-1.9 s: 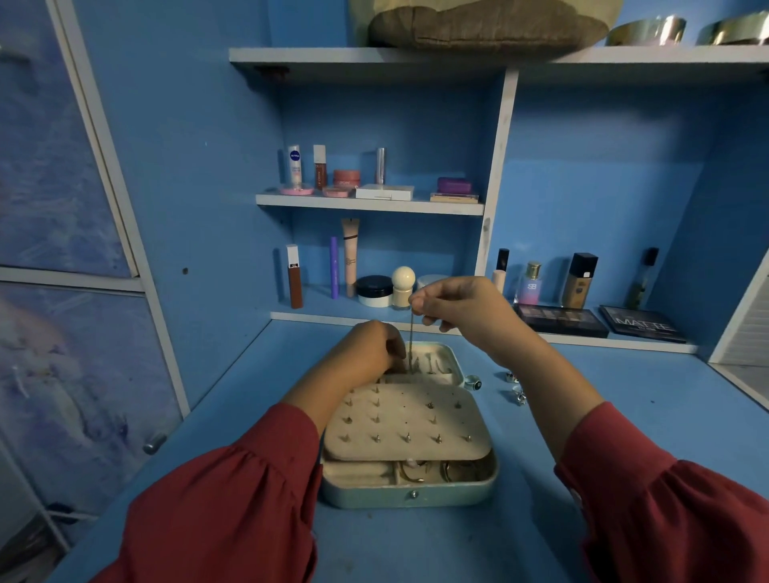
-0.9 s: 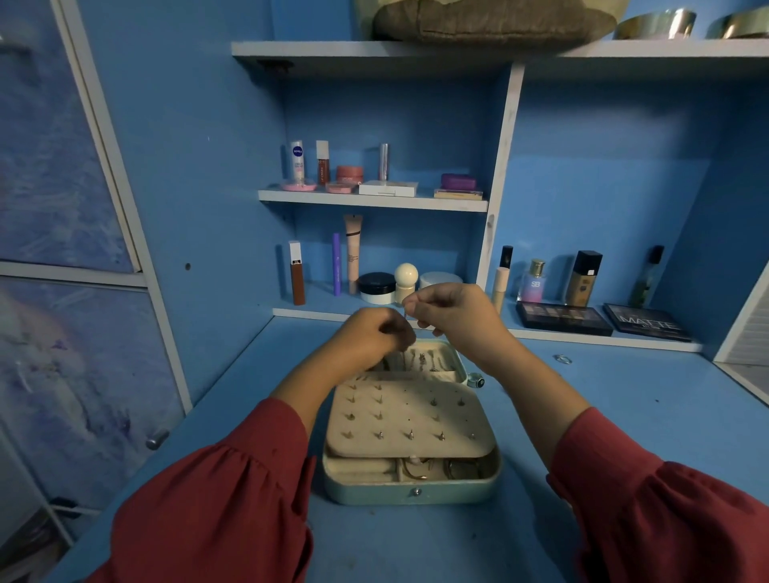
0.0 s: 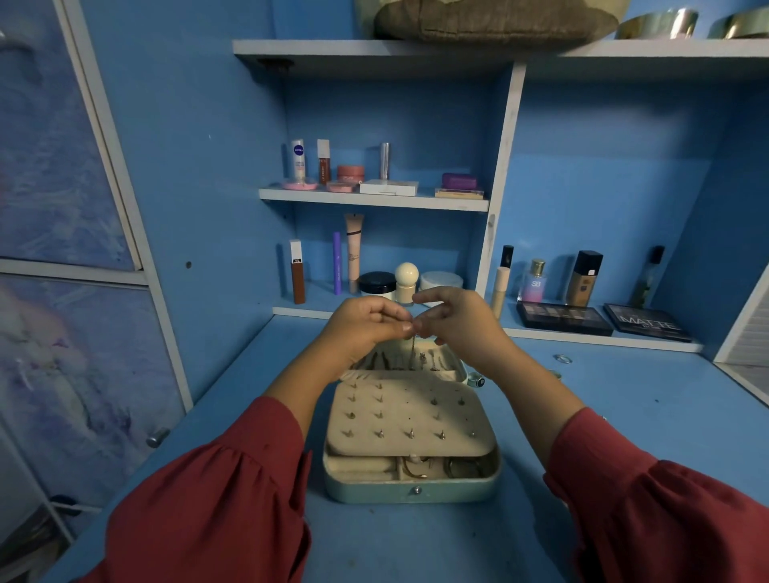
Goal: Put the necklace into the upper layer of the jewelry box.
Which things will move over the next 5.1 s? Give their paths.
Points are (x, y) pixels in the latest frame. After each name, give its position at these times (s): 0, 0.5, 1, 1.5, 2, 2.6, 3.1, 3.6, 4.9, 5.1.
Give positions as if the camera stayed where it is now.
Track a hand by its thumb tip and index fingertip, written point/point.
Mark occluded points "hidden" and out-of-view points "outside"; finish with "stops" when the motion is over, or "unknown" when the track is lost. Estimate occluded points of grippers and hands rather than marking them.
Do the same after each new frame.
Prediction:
thin chain necklace: (412, 343) (410, 337) (404, 345) (399, 352) (406, 353) (411, 357) (406, 359) (407, 359) hidden hidden
left hand: (409, 330)/(410, 318) (400, 327)/(397, 316) (387, 333)/(391, 325) (380, 335)/(398, 334) (382, 342)/(394, 346) (399, 357)/(406, 366) (394, 354)/(404, 362) (393, 355)/(401, 365) (387, 350)/(395, 359) (389, 355)/(394, 365)
right hand: (416, 324)/(412, 301) (408, 321)/(411, 303) (415, 333)/(409, 331) (410, 338)/(394, 338) (423, 337)/(408, 337) (435, 351)/(417, 353) (423, 354)/(406, 357) (427, 348)/(409, 355) (412, 345)/(403, 355) (405, 352)/(403, 363)

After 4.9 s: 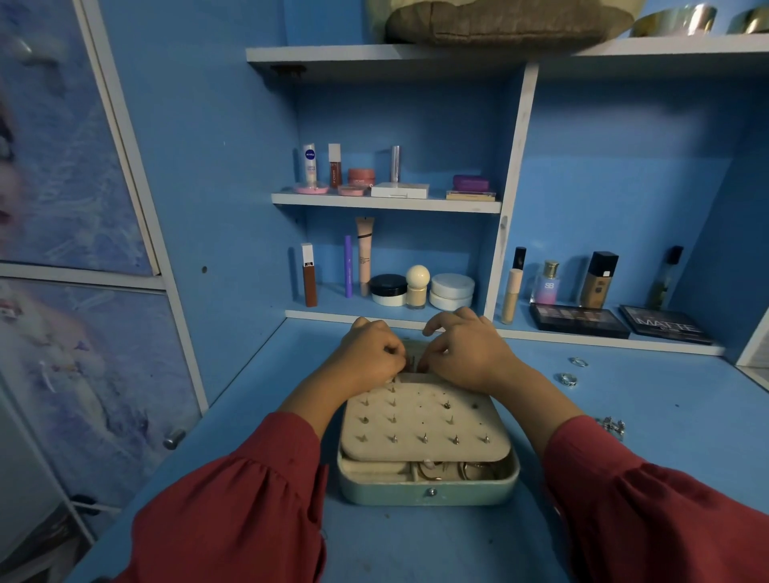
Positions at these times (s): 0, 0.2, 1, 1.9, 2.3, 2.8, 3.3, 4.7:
left hand: (399, 353)/(407, 362) (401, 358)/(406, 368) (409, 368)/(414, 364) (411, 359)/(417, 356) (408, 363)/(417, 367) (387, 351)/(406, 349) (381, 350)/(401, 350) (413, 368)/(416, 364)
right hand: (424, 347)/(415, 358) (417, 355)/(416, 366) (424, 335)/(441, 345) (436, 333)/(451, 353) (426, 348)/(437, 369) (409, 357)/(403, 361) (413, 353)/(398, 354) (429, 361)/(435, 371)

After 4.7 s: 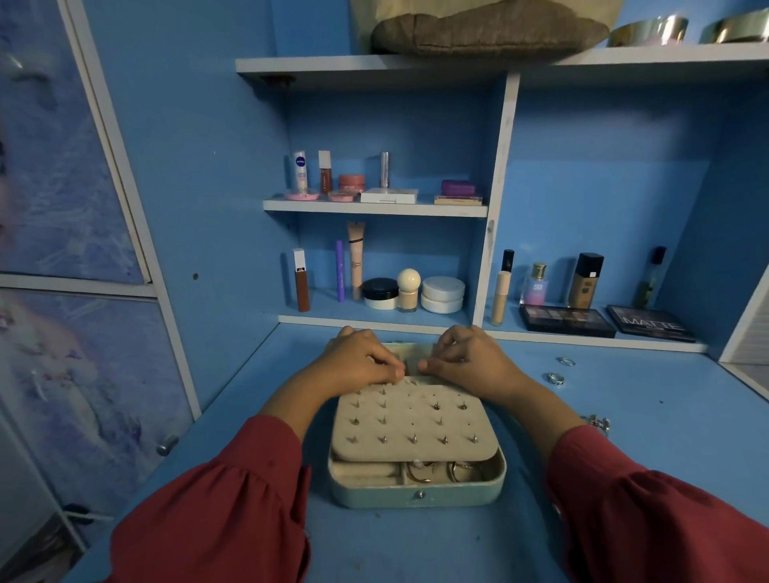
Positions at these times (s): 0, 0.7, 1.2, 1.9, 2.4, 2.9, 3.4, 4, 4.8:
left hand: (404, 370)/(407, 366) (408, 365)/(406, 371) (396, 356)/(406, 361) (384, 380)/(380, 380) (364, 344)/(369, 348) (350, 361)/(367, 366) (360, 363)/(343, 376) (371, 347)/(379, 354) (394, 334)/(377, 329)
right hand: (419, 363)/(425, 373) (432, 353)/(433, 365) (432, 355)/(436, 361) (428, 365)/(432, 364) (429, 362)/(433, 363) (429, 359)/(434, 364) (428, 360)/(436, 365) (413, 350)/(401, 350) (412, 340)/(402, 349)

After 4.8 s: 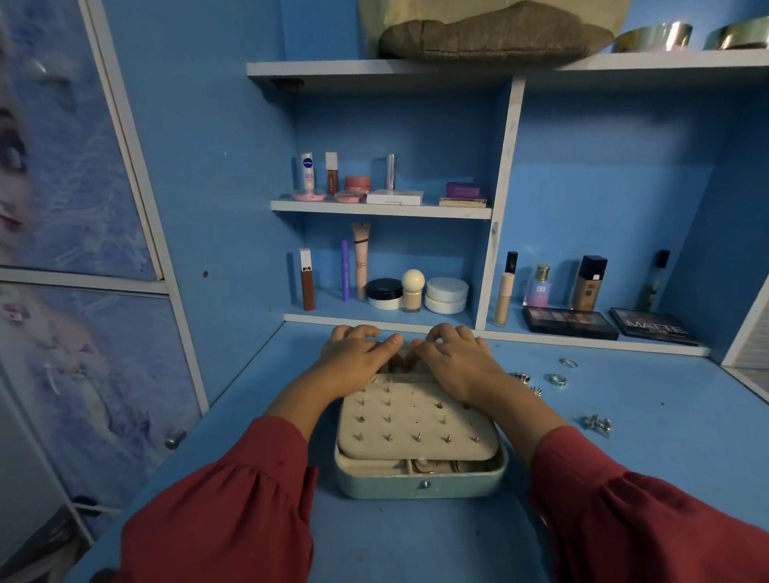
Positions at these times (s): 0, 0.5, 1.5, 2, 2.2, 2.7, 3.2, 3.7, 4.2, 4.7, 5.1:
left hand: (398, 333)/(382, 328) (405, 338)/(407, 360) (400, 344)/(405, 355) (421, 364)/(426, 358) (420, 364)/(422, 362) (397, 352)/(406, 349) (397, 356)/(406, 352) (397, 356)/(404, 355) (399, 372)/(398, 370) (401, 357)/(399, 359) (376, 331)/(379, 351)
right hand: (416, 339)/(405, 348) (410, 362)/(407, 365) (430, 348)/(427, 356) (422, 348)/(424, 358) (437, 334)/(435, 355) (439, 346)/(454, 369) (437, 354)/(458, 370) (439, 351)/(461, 365) (440, 363)/(444, 363) (426, 365)/(439, 365) (424, 367)/(431, 364)

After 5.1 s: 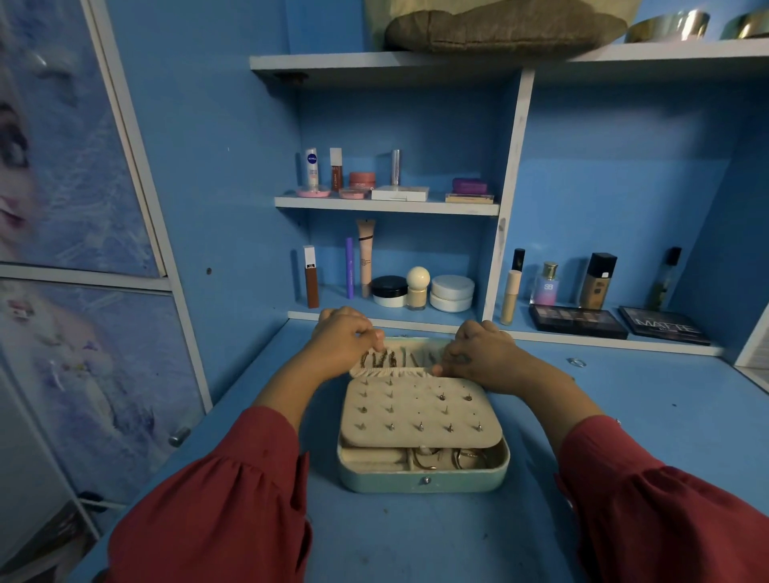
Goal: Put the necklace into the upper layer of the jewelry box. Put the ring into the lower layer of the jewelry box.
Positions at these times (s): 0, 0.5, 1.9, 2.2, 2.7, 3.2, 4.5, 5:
mint green jewelry box: (423, 430) (423, 430) (421, 431) (422, 425) (435, 417) stops
left hand: (381, 329)/(384, 349) (381, 340)/(377, 364) (355, 378)/(364, 376) (360, 372)/(367, 371) (371, 363)/(380, 359) (357, 382)/(378, 364) (388, 346)/(386, 335) (387, 342)/(388, 333)
right hand: (429, 366)/(437, 363) (430, 367)/(439, 364) (486, 398)/(461, 381) (495, 404)/(465, 382) (505, 396)/(478, 377) (501, 390)/(477, 375) (478, 345)/(478, 343) (481, 343)/(479, 344)

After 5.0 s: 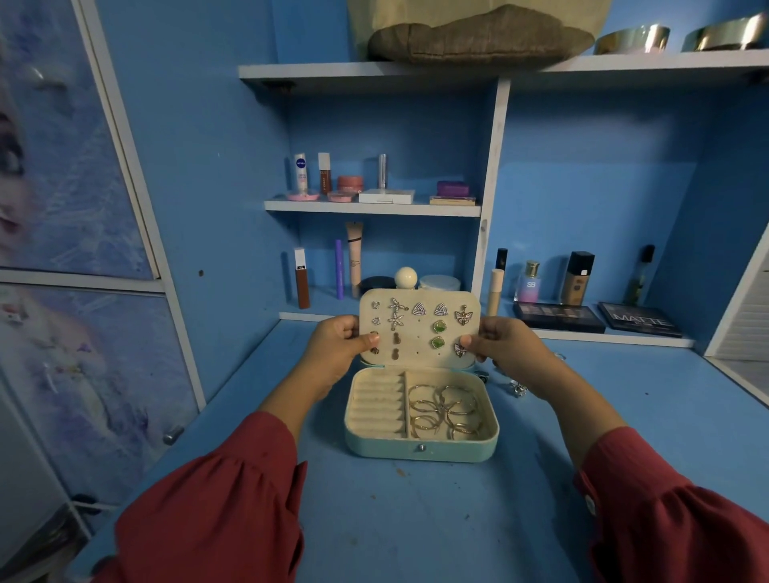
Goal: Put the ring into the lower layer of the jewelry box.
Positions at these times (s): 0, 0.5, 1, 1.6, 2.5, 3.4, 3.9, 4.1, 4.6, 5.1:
ornate silver ring: (518, 388) (518, 388) (518, 388) (518, 388) (518, 388) (521, 387) (510, 367) (464, 350) (372, 371) (372, 379)
silver ring with dark detail: hidden hidden hidden hidden (511, 370) (519, 355) (524, 347) (509, 333) (419, 360) (408, 372)
left hand: (375, 339)/(376, 330) (363, 334)/(371, 324) (366, 344)/(368, 336) (361, 345)/(365, 339) (459, 348)/(466, 346) (524, 389)/(525, 369) (508, 361)/(505, 362) (460, 340)/(459, 348) (366, 363)/(372, 361) (373, 372)/(370, 364)
right hand: (464, 338)/(463, 339) (479, 339)/(466, 332) (484, 349)/(469, 350) (475, 352)/(474, 362) (524, 358)/(519, 361) (517, 367)/(512, 363) (529, 346)/(528, 354) (512, 330)/(512, 336) (419, 361)/(420, 363) (408, 371)/(409, 371)

